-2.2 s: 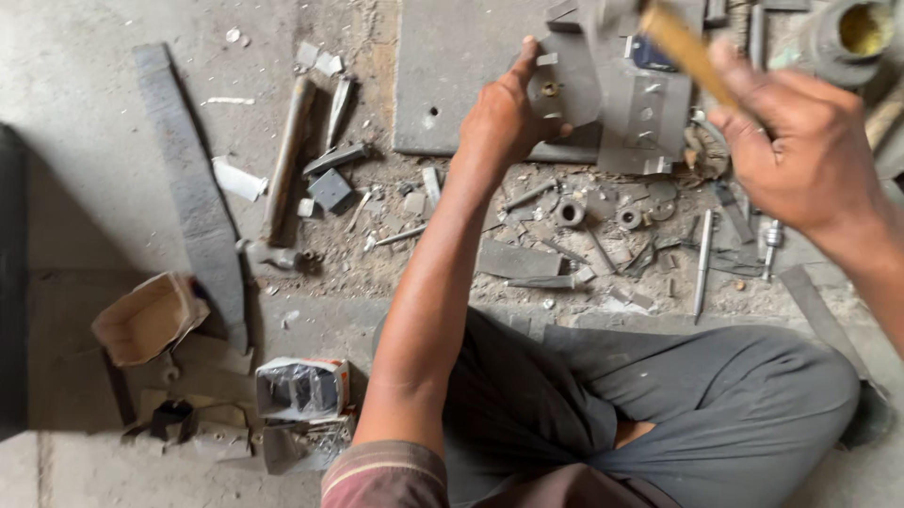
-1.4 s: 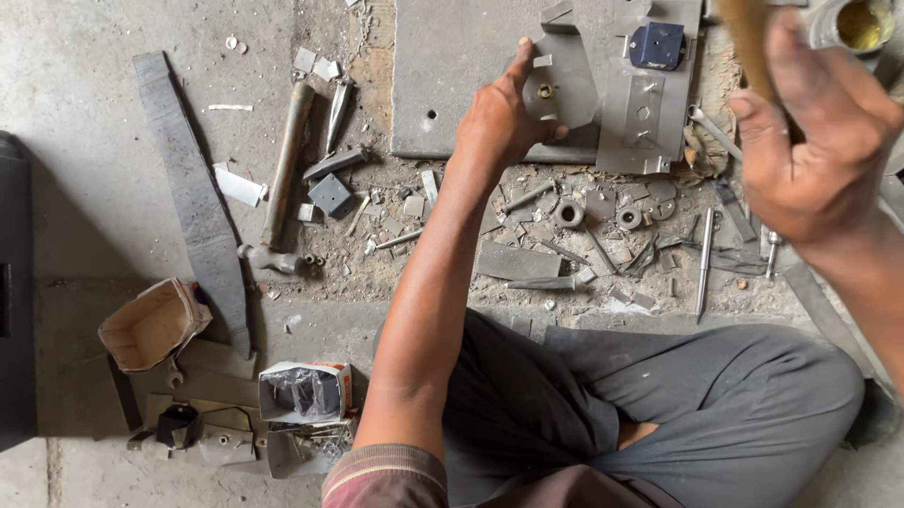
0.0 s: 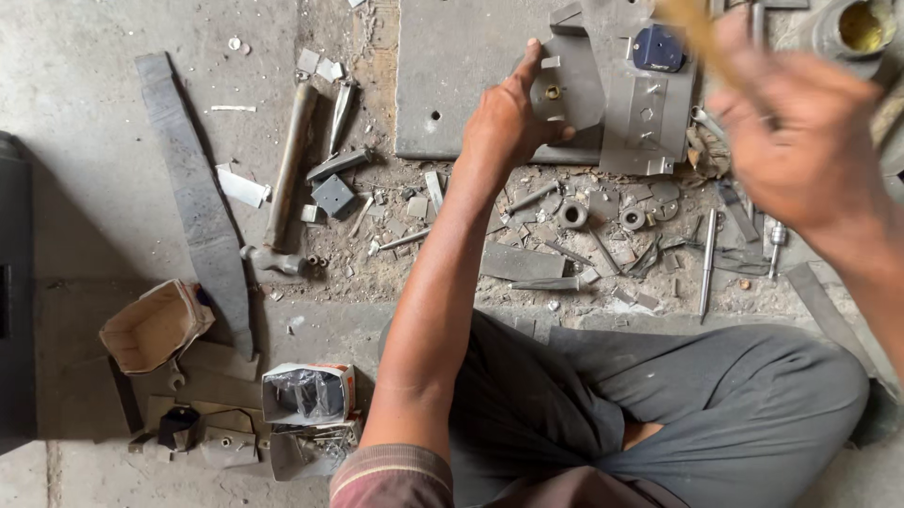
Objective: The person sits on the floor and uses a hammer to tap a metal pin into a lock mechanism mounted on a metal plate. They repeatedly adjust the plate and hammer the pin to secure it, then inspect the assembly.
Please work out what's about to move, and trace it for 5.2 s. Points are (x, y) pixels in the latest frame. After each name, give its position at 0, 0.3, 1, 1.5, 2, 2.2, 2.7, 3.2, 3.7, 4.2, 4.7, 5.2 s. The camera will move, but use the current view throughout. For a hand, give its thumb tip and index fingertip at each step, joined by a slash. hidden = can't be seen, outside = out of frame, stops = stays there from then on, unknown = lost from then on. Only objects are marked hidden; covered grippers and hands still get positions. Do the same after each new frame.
ball-peen hammer with yellow wooden handle: (713, 56) (696, 63) (663, 84) (772, 49) (642, 88) (751, 49) (674, 59) (647, 99) (776, 62) (641, 97) (721, 62) (645, 92)
right hand: (722, 100)/(712, 35) (736, 117)/(714, 66) (701, 117)/(674, 63) (726, 97)/(717, 33) (691, 112)/(671, 56) (740, 95)/(733, 30) (689, 111)/(669, 57) (678, 145)/(667, 81) (725, 107)/(718, 47) (668, 144)/(644, 84) (703, 137)/(696, 71) (692, 129)/(676, 74)

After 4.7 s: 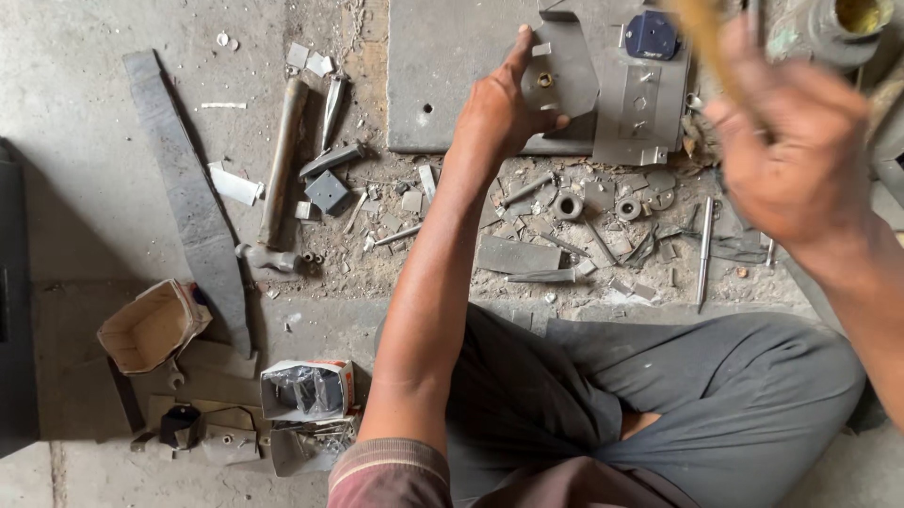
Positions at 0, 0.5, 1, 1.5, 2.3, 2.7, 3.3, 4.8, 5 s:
ball-peen hammer with yellow wooden handle: (709, 49) (633, 82) (658, 53) (683, 37) (620, 90) (625, 83) (615, 96) (656, 59) (622, 90)
right hand: (693, 126)/(684, 60) (682, 118)/(663, 62) (679, 117)/(664, 56) (694, 120)/(691, 61) (657, 135)/(629, 82) (651, 125)/(626, 67) (656, 118)/(635, 60) (666, 120)/(659, 51) (642, 140)/(630, 71)

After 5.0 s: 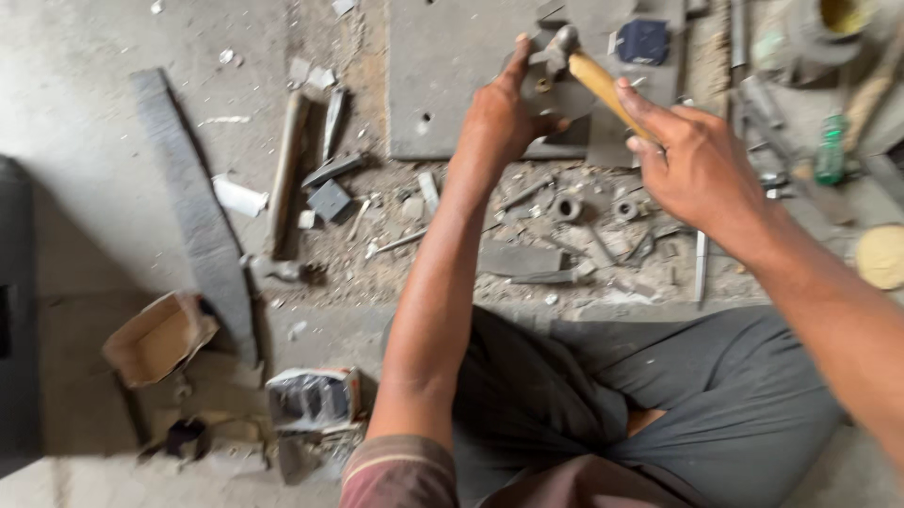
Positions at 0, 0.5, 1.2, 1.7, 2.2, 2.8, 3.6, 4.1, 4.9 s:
ball-peen hammer with yellow wooden handle: (613, 96) (719, 212) (662, 152) (654, 117) (647, 127) (631, 124) (679, 99) (641, 110) (665, 134)
grey metal cover plate with brass fitting: (551, 85) (551, 23) (555, 90) (555, 89) (534, 92) (532, 92) (562, 41) (562, 37) (542, 70)
left hand: (565, 127)/(521, 34) (520, 52)/(513, 27) (504, 73)/(509, 51) (533, 72)/(515, 90) (515, 74)/(496, 88) (513, 75)/(496, 97) (530, 59)/(536, 65) (532, 54)/(534, 58) (530, 73)/(506, 55)
right hand: (634, 144)/(620, 78) (700, 220)/(731, 159) (644, 171)/(658, 113) (651, 140)/(663, 87) (636, 149)/(645, 89) (627, 152)/(629, 99) (662, 122)/(688, 62) (634, 140)/(637, 84) (646, 148)/(665, 90)

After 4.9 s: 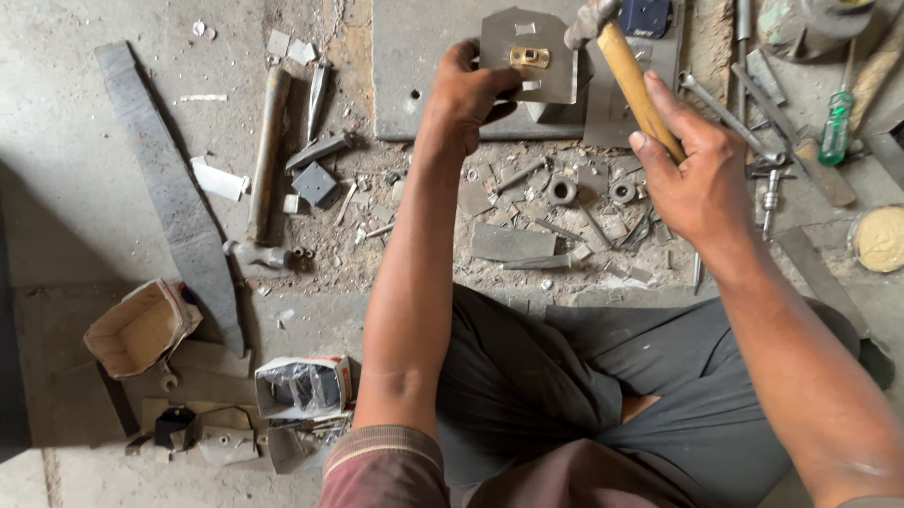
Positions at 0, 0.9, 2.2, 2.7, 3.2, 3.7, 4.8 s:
ball-peen hammer with yellow wooden handle: (653, 120) (622, 110) (623, 338) stops
grey metal cover plate with brass fitting: (530, 58) (531, 61) (513, 227) (495, 165) (583, 174) (591, 182) (590, 193)
metal base plate with dark blue lock: (631, 71) (631, 71) (631, 71) (631, 71) (595, 239) (611, 214) (657, 197)
left hand: (517, 61)/(493, 43) (518, 56)/(513, 54) (487, 180)/(497, 174) (504, 181)/(496, 159) (559, 169)/(574, 152) (575, 185)/(585, 160) (567, 188)/(560, 166)
right hand: (634, 135)/(652, 76) (623, 143)/(622, 88) (586, 159)/(603, 121) (585, 184)/(586, 159) (560, 182)/(568, 158) (622, 151)/(625, 133) (612, 210)/(623, 195)

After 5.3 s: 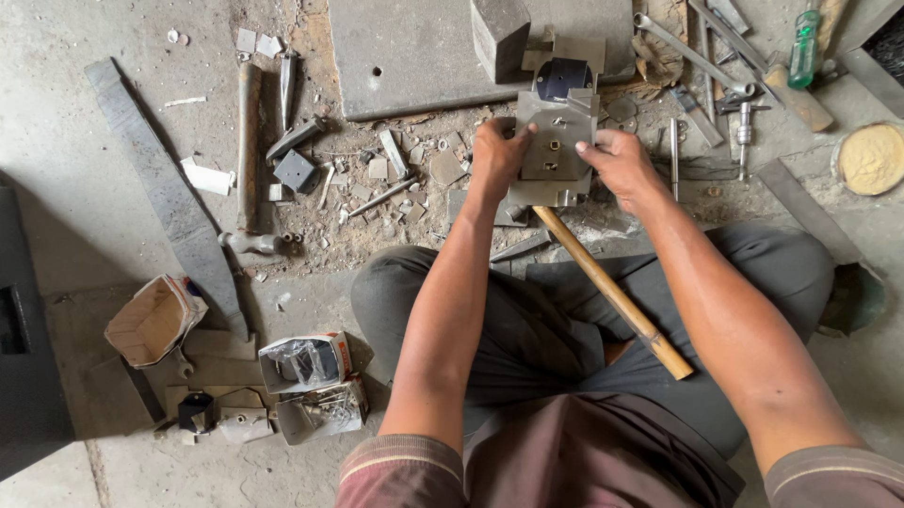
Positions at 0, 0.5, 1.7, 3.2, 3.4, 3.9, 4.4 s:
grey metal cover plate with brass fitting: (554, 140) (625, 107) (633, 107) (556, 139) (561, 142) (553, 132) (556, 93)
metal base plate with dark blue lock: (559, 121) (653, 51) (644, 53) (564, 123) (564, 126) (555, 118) (563, 134)
left hand: (531, 128)/(516, 125) (587, 99)/(581, 89) (599, 113)/(590, 85) (540, 144)/(527, 119) (541, 137)/(523, 120) (528, 122)/(517, 113) (515, 77)/(521, 72)
right hand: (581, 146)/(587, 139) (660, 132)/(659, 102) (670, 102)/(670, 95) (585, 155)/(593, 133) (594, 154)/(595, 135) (588, 152)/(588, 129) (590, 95)/(578, 77)

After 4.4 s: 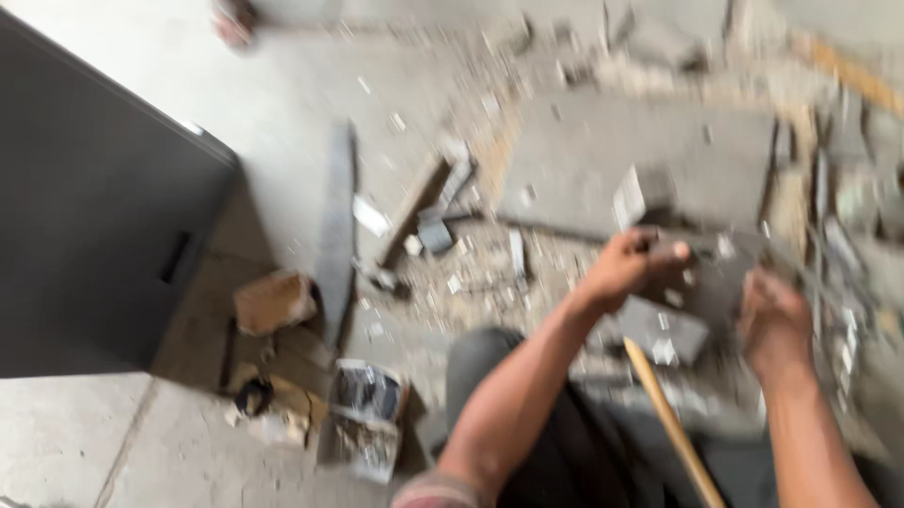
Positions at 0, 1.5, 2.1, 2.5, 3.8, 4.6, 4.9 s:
ball-peen hammer with yellow wooden handle: (670, 421) (670, 421) (709, 454) (683, 455) (732, 228) (735, 239) (675, 394)
grey metal cover plate with brass fitting: (706, 275) (640, 203) (626, 208) (631, 206) (647, 198) (641, 198) (643, 190)
rectangular steel anvil block: (643, 198) (643, 217) (642, 204) stops
left hand: (679, 250)/(682, 248) (617, 199)/(633, 178) (610, 237)/(643, 209) (614, 232)/(638, 199) (632, 202)/(630, 196) stops
right hand: (736, 288)/(727, 271) (624, 250)/(657, 250) (656, 398)/(684, 377) (637, 431)/(657, 376) (721, 253)/(743, 209) (723, 268)/(740, 219) (650, 382)/(668, 344)

